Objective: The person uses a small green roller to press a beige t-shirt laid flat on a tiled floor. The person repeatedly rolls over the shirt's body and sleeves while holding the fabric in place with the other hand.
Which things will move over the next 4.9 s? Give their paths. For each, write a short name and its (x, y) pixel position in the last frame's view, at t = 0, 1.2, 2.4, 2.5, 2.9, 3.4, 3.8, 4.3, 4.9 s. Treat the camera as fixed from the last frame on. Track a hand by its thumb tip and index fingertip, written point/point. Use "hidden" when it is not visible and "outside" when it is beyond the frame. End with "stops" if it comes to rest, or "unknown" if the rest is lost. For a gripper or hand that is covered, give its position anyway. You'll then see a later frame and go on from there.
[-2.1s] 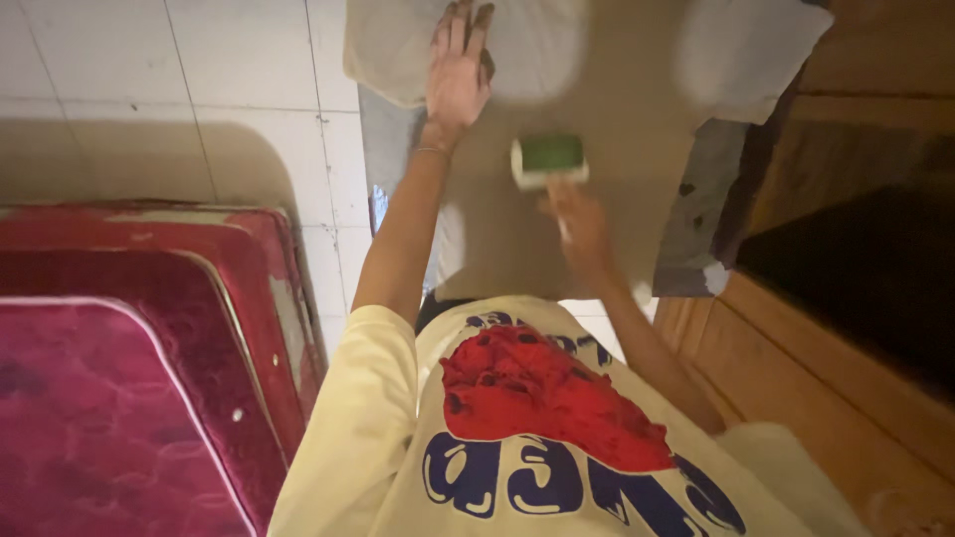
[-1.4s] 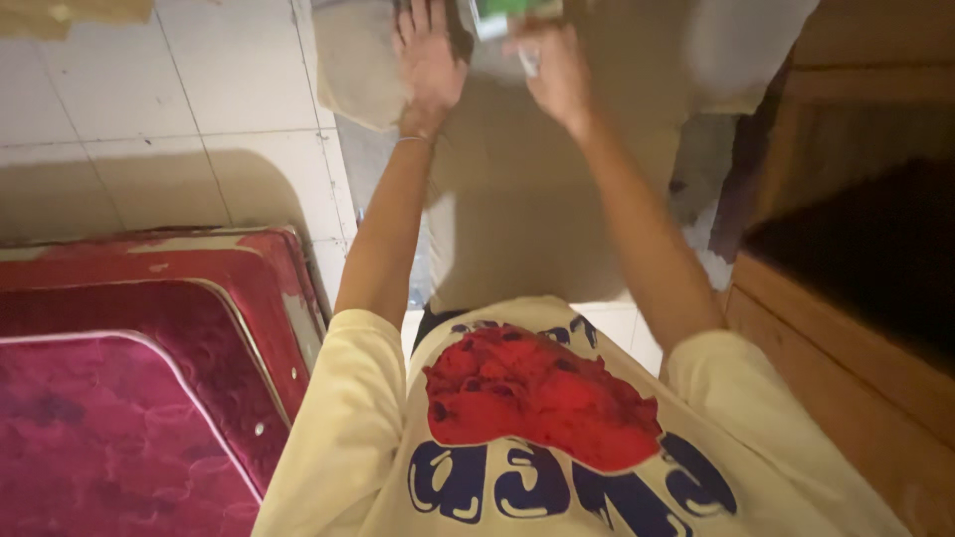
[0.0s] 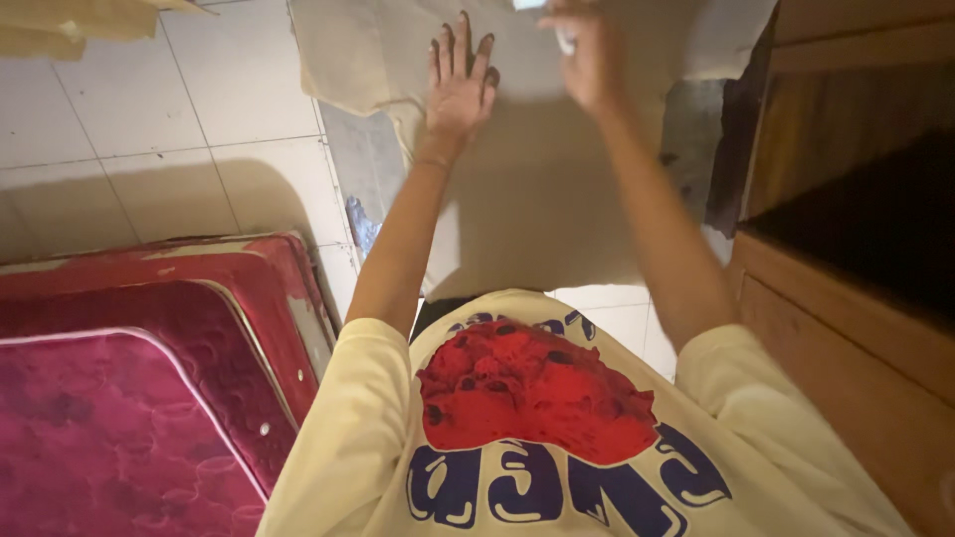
green and white lint roller: (540, 6) (616, 31) hidden hidden (604, 228) (655, 183) (655, 177) (663, 218) (628, 248)
left hand: (491, 82)/(486, 38) (526, 116)/(526, 66) (535, 132)/(532, 88) (539, 135)/(537, 90) (537, 212)/(542, 174) (538, 280)/(550, 250) (542, 281)/(537, 244) (561, 283)/(558, 247) (576, 277)/(557, 240)
right hand: (568, 47)/(546, 30) (623, 39)/(599, 15) unknown

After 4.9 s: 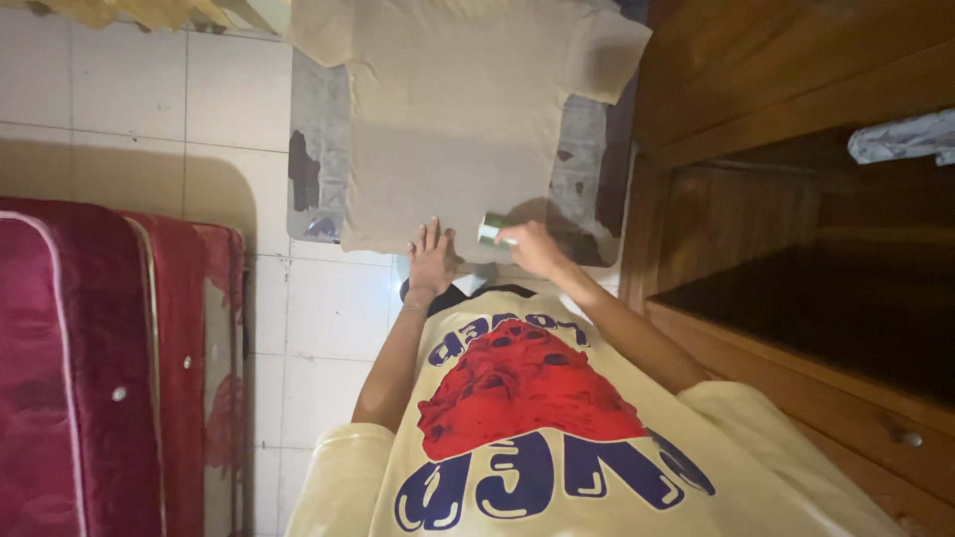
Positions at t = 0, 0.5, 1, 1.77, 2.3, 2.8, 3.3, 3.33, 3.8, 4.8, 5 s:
green and white lint roller: (501, 231) (501, 184) (502, 173) (491, 254) (506, 206) (501, 227) (506, 188) (500, 201) (479, 205) (467, 165) (469, 152)
left hand: (462, 266)/(451, 231) (456, 268)/(452, 234) (456, 275)/(456, 243) (454, 271)/(458, 258) (421, 274)/(427, 254) (403, 272)/(411, 262) (407, 283)/(420, 264) (407, 282)/(419, 265) (408, 280)/(417, 269) (415, 293)/(423, 270) (419, 290)/(426, 271)
right hand: (517, 242)/(496, 236) (512, 217)/(495, 205) (518, 180)/(503, 176) (504, 278)/(489, 276) (511, 244)/(496, 234) (521, 253)/(504, 246) (501, 229)/(490, 218) (495, 244)/(485, 230) (493, 257)/(474, 246) (473, 219)/(460, 200) (476, 190)/(460, 177)

